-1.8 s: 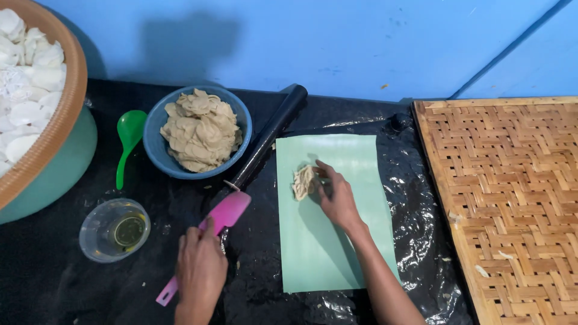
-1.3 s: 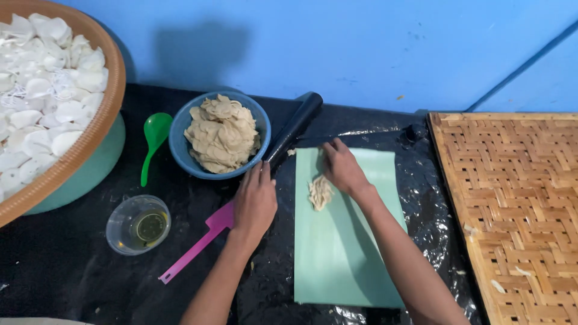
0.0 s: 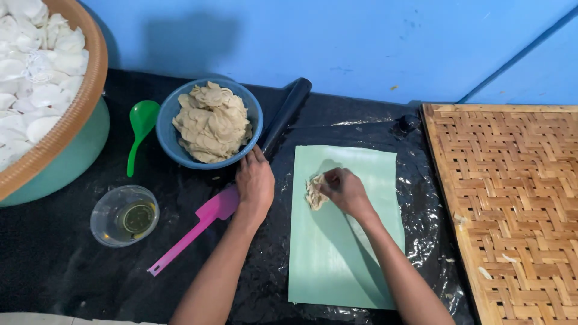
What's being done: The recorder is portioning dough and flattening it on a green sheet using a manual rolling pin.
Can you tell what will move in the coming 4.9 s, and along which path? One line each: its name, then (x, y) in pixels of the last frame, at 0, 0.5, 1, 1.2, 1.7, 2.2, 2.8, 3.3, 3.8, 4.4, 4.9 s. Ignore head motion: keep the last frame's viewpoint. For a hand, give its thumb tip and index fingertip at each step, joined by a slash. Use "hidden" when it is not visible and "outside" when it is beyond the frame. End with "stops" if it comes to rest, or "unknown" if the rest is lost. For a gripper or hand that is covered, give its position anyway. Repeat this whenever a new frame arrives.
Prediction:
black rolling pin: (275, 130) (280, 138) (310, 176) (318, 185) (320, 194) (324, 173) (321, 187) (326, 198) (325, 184) (322, 173) (323, 168)
left hand: (260, 163)/(250, 143) (268, 167)/(256, 148) (285, 194)/(276, 176) (289, 203)/(287, 181) (309, 202)/(294, 170) (309, 144)/(290, 119) (308, 197)/(300, 172) (304, 204)/(297, 188) (304, 197)/(303, 172) (308, 167)/(293, 143) (309, 181)/(302, 158)
right hand: (319, 188)/(328, 177) (317, 189)/(317, 182) (314, 221)/(319, 200) (327, 212)/(326, 197) (339, 191)/(344, 169) (337, 142)/(336, 130) (338, 176)/(344, 156) (344, 180)/(349, 181) (351, 165)/(353, 168) (334, 145)/(340, 127) (349, 134)/(350, 135)

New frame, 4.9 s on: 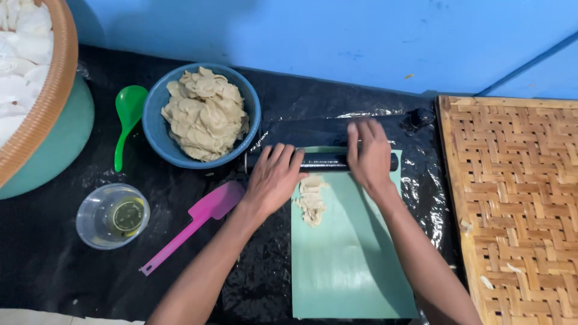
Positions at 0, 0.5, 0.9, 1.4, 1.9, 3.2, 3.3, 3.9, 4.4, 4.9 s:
black rolling pin: (322, 162) (314, 192) (319, 177) (317, 181) (318, 195) (316, 176) (317, 172) (320, 201) (328, 207) (323, 197)
left hand: (306, 177)/(299, 152) (302, 207)/(293, 177) (307, 163)/(292, 141) (307, 171)/(291, 135) (296, 208)/(299, 184) (298, 153)/(286, 128) (299, 145)/(283, 117) (299, 217)/(290, 195) (298, 224)/(297, 199) (298, 211)/(293, 182)
right hand: (353, 127)/(354, 128) (332, 181)/(332, 156) (332, 145)/(337, 122) (337, 149)/(344, 132) (342, 174)/(350, 151) (324, 153)/(324, 132) (322, 144)/(321, 130) (322, 172)/(324, 168) (334, 206)/(342, 192) (331, 198)/(331, 173)

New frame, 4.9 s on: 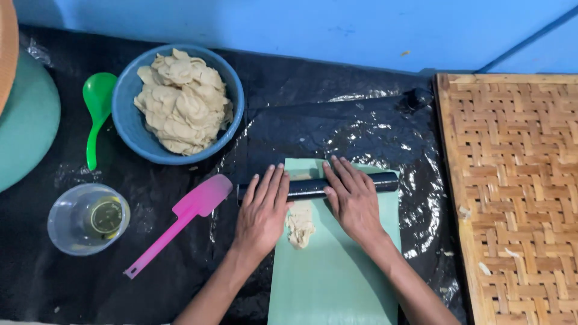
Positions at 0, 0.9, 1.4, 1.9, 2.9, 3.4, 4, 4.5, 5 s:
black rolling pin: (318, 188) (315, 151) (317, 170) (319, 196) (324, 176) (322, 184) (324, 151) (323, 169) (326, 201)
left hand: (292, 202)/(286, 172) (289, 167)/(285, 138) (297, 180)/(280, 140) (289, 230)/(283, 194) (302, 157)/(289, 126) (302, 168)/(287, 136) (297, 161)/(294, 139) (303, 171)/(289, 143) (292, 231)/(287, 196)
right hand: (326, 188)/(326, 162) (337, 104)/(339, 101) (328, 153)/(336, 129) (327, 219)/(338, 186) (334, 160)/(344, 133) (330, 171)/(345, 142) (341, 106)/(347, 96) (336, 142)/(347, 120) (335, 217)/(350, 186)

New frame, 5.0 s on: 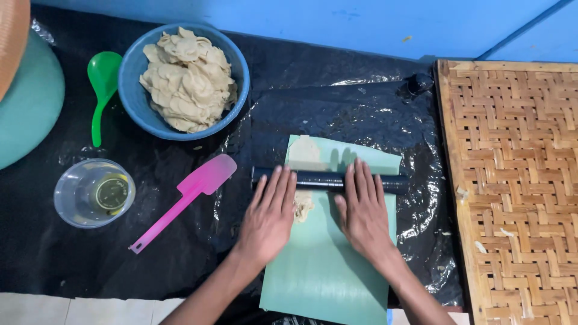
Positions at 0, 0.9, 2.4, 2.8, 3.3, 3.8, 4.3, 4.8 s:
black rolling pin: (329, 181) (329, 173) (327, 153) (324, 167) (327, 167) (331, 171) (331, 167) (324, 138)
left hand: (296, 210)/(290, 175) (303, 184)/(290, 148) (299, 178)/(289, 140) (289, 186)/(289, 160) (285, 185)/(291, 156) (296, 179)/(296, 159) (297, 176)/(300, 156) (298, 148)/(295, 112)
right hand: (338, 196)/(352, 165) (334, 170)/(348, 141) (333, 154)/(348, 123) (328, 143)/(331, 136) (316, 143)/(313, 138) (308, 151)/(309, 145) (326, 148)/(324, 144) (330, 123)/(334, 110)

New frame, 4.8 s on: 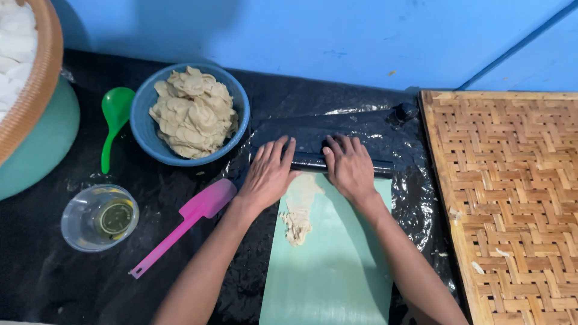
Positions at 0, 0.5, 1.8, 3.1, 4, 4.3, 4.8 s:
black rolling pin: (321, 162) (317, 190) (322, 214) (308, 195) (323, 222) (321, 228) (321, 214)
left hand: (296, 172)/(293, 139) (291, 221)/(287, 193) (287, 217)/(287, 195) (285, 184)/(267, 159) (293, 238)/(294, 209) (302, 240)/(292, 207) (309, 191)/(292, 158)
right hand: (325, 149)/(329, 138) (321, 215)/(330, 182) (320, 258)/(332, 223) (313, 180)/(313, 156) (341, 231)/(345, 206) (339, 232)/(345, 204) (336, 197)/(346, 169)

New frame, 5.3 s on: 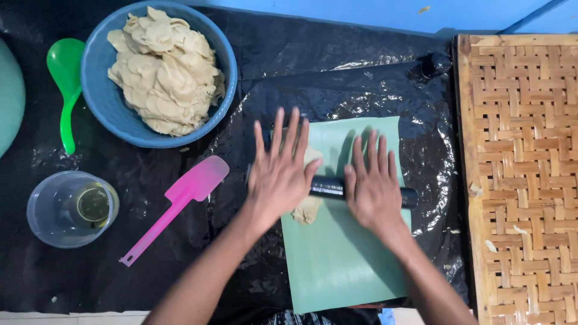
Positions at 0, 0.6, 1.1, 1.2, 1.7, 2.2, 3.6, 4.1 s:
black rolling pin: (331, 188) (337, 177) (333, 198) (337, 191) (326, 197) (330, 174) (326, 151) (328, 141)
left hand: (318, 160)/(303, 119) (320, 149)/(301, 107) (294, 212)/(296, 181) (293, 208)/(295, 176) (301, 195)/(284, 157) (319, 125)/(293, 77) (311, 118)/(288, 73) (301, 156)/(299, 124)
right hand: (349, 168)/(362, 136) (348, 155)/(352, 126) (354, 184)/(357, 164) (352, 193)/(358, 171) (334, 197)/(348, 161) (347, 127)/(362, 95) (334, 108)/(345, 77) (361, 75)/(360, 67)

